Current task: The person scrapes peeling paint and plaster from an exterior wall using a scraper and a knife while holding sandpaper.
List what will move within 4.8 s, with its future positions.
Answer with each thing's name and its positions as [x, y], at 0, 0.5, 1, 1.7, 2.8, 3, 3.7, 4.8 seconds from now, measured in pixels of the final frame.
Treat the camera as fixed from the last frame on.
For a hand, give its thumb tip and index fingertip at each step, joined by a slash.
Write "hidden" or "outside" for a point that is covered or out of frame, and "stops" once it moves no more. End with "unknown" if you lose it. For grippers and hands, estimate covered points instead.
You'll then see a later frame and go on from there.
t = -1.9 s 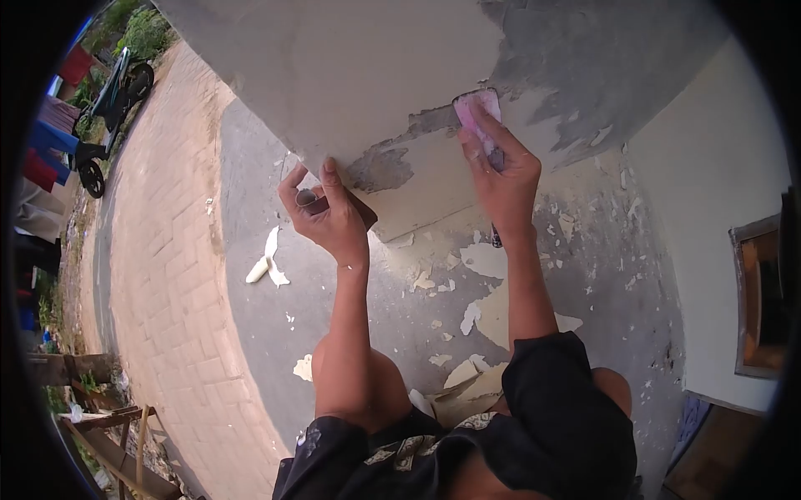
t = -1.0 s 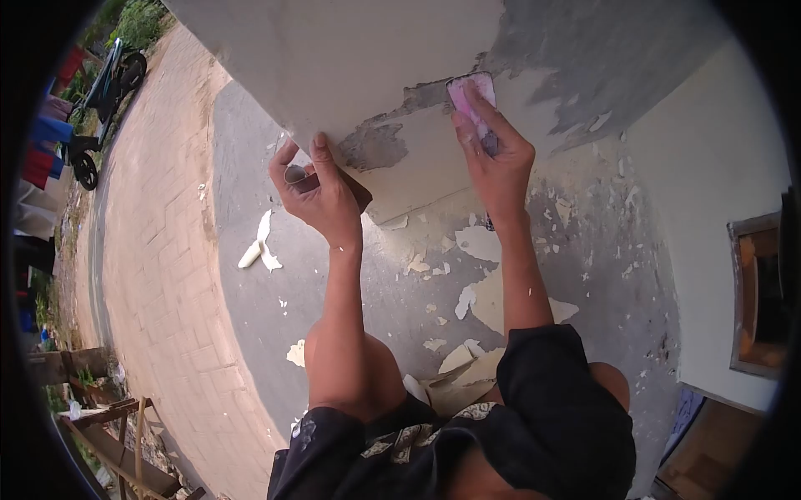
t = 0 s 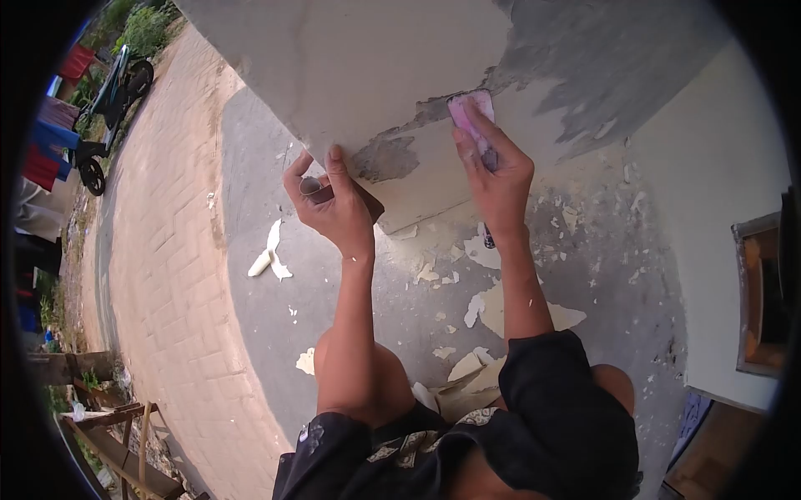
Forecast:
pink-stained paint scraper with black handle: [483, 149] [479, 148] [484, 147] [481, 154] [501, 133] [554, 117] [561, 84] [557, 79]
right hand: [460, 135]/[466, 102] [448, 133]/[458, 100] [454, 131]/[463, 100] [462, 124]/[472, 95] [489, 125]/[509, 86] [547, 104]/[551, 73] [545, 87]/[552, 76] [541, 78]/[549, 64]

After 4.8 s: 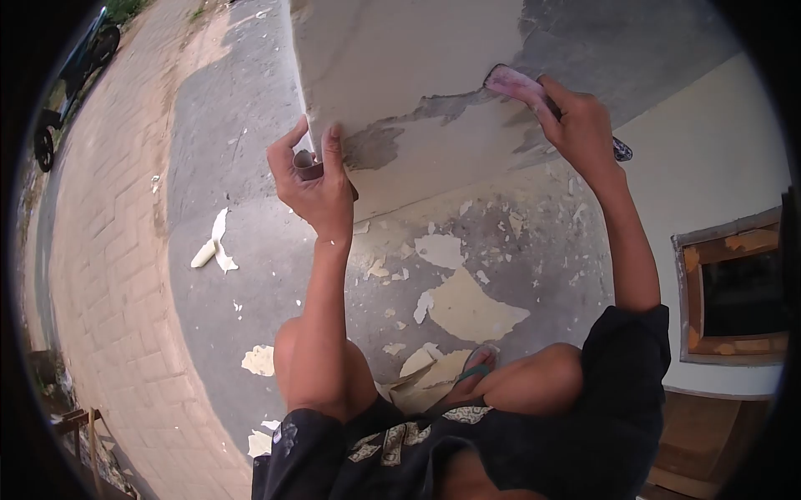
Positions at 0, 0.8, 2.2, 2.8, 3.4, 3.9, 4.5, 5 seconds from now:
pink-stained paint scraper with black handle: [544, 99] [536, 106] [509, 125] [510, 127] [513, 129] [513, 126] [506, 125] [544, 133]
rolled brown sandpaper: [320, 174] [316, 173] [323, 175] [320, 175] [321, 177] [333, 176] [348, 176] [333, 176]
right hand: [531, 96]/[539, 85] [525, 101]/[535, 91] [504, 108]/[490, 112] [505, 107]/[488, 113] [510, 110]/[495, 123] [509, 107]/[493, 121] [507, 104]/[490, 107] [532, 124]/[544, 96]

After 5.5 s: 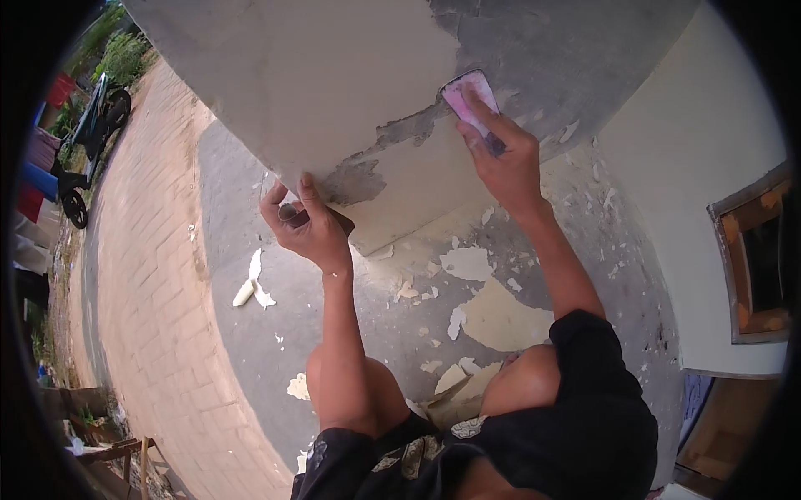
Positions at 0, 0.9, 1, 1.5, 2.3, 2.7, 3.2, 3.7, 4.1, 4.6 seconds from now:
pink-stained paint scraper with black handle: [486, 131] [480, 84] [507, 119] [483, 115] [422, 266] [437, 273] [469, 255] [431, 194] [216, 281] hidden
rolled brown sandpaper: [313, 220] [324, 222] [317, 223] [311, 224] [272, 235] [272, 240] [329, 241] [377, 241] [348, 262] [287, 240]
left hand: [302, 177]/[289, 183] [307, 176]/[294, 185] [303, 175]/[286, 184] [308, 174]/[289, 185] [251, 187]/[266, 203] [280, 184]/[259, 189] [378, 218]/[345, 211] [396, 232]/[394, 224] [364, 217]/[357, 213] [268, 207]/[274, 204]
right hand: [461, 131]/[466, 89] [460, 91]/[466, 46] [481, 113]/[490, 77] [459, 114]/[459, 74] [430, 281]/[395, 238] [450, 277]/[429, 259] [497, 259]/[476, 252] [459, 109]/[445, 63] [128, 288]/[242, 204] unknown

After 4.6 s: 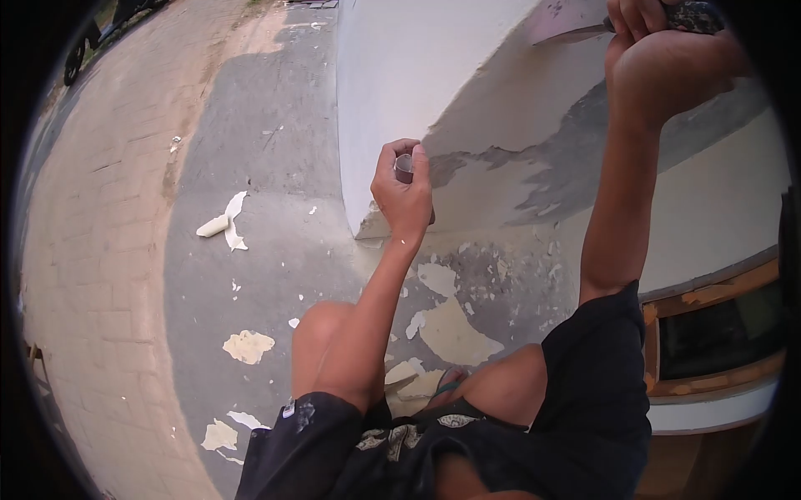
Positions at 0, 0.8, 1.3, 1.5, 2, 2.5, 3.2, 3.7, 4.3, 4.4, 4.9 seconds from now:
pink-stained paint scraper with black handle: [603, 25] [621, 35] [693, 25] [679, 17] [667, 25] [656, 23] [621, 9] [673, 43] [657, 23] [683, 37] [661, 41]
rolled brown sandpaper: [411, 179] [406, 177] [408, 174] [409, 175] [408, 175] [407, 175] [402, 187] [372, 180] [377, 184] stops
left hand: [418, 148]/[415, 148] [415, 147]/[414, 148] [417, 148]/[417, 149] [417, 145]/[415, 146] [420, 142]/[414, 144] [423, 146]/[417, 149] [404, 162]/[405, 151] [358, 137]/[360, 128] [367, 138]/[370, 132] stops

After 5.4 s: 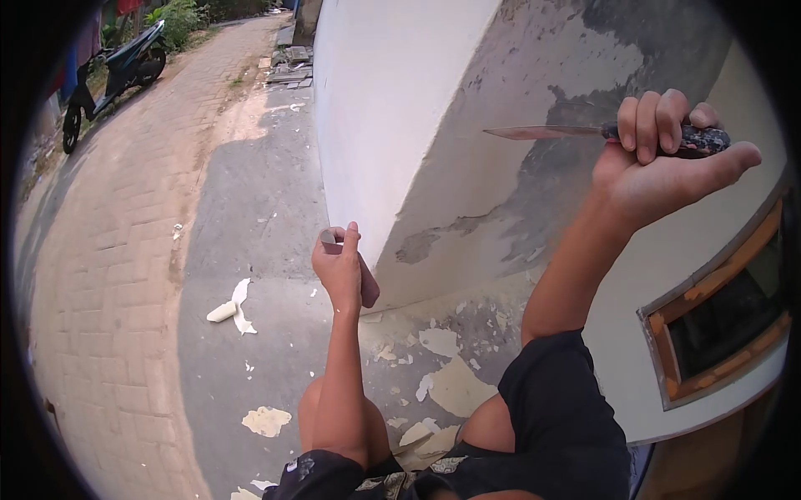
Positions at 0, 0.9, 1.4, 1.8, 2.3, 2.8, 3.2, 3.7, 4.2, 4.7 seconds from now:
pink-stained paint scraper with black handle: [596, 131] [560, 248] [533, 250] [452, 261] [463, 272] [444, 264] [442, 293] [456, 313] [445, 264] [404, 280]
rolled brown sandpaper: [355, 267] [384, 276] [374, 276] [377, 287] [382, 319] [386, 320] [385, 306] [401, 313] [365, 282] [352, 287]
left hand: [350, 225]/[352, 235] [389, 237]/[385, 246] [379, 240]/[374, 247] [397, 294]/[378, 290] [414, 322]/[402, 314] [421, 320]/[408, 313] [421, 299]/[412, 294] [439, 311]/[435, 307] [382, 278]/[371, 252] [361, 270]/[363, 250]
right hand: [754, 166]/[687, 115] [576, 194]/[569, 214] [572, 196]/[549, 211] [443, 272]/[454, 249] [465, 282]/[470, 263] [441, 268]/[441, 258] [457, 282]/[459, 277] [453, 320]/[445, 309] [455, 270]/[446, 265] [415, 284]/[407, 278]

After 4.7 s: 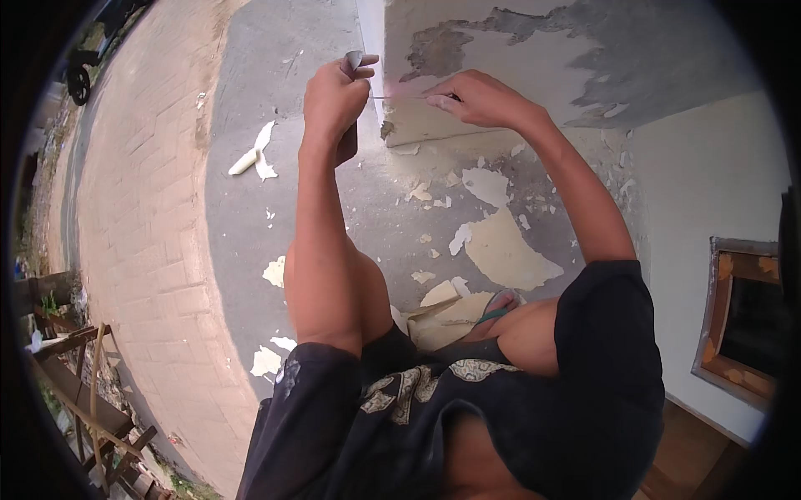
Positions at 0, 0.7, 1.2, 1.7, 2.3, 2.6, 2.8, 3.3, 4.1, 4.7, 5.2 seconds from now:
pink-stained paint scraper with black handle: [425, 96] [477, 68] [416, 107] [466, 84] [473, 71] [485, 76] [481, 81] stops
rolled brown sandpaper: [349, 106] [366, 98] [346, 106] [350, 95] [351, 95] [352, 90] [356, 90] [356, 95] [355, 98] [357, 96] [349, 99]
left hand: [358, 83]/[364, 59] [374, 77]/[372, 77] [357, 71]/[368, 50] [362, 61]/[372, 42] [367, 60]/[375, 49] [362, 57]/[370, 41] [370, 54]/[376, 40] [360, 57]/[365, 44] [361, 61]/[368, 48] [367, 56]/[371, 50] [355, 60]/[366, 44]
right hand: [440, 102]/[432, 95] [494, 72]/[487, 68] [430, 110]/[422, 107] [485, 90]/[471, 83] [488, 82]/[474, 75] [491, 83]/[479, 76] [498, 84]/[487, 77] [494, 82]/[486, 79] [489, 82]/[482, 79] [494, 82]/[491, 79] [494, 81]/[488, 79]

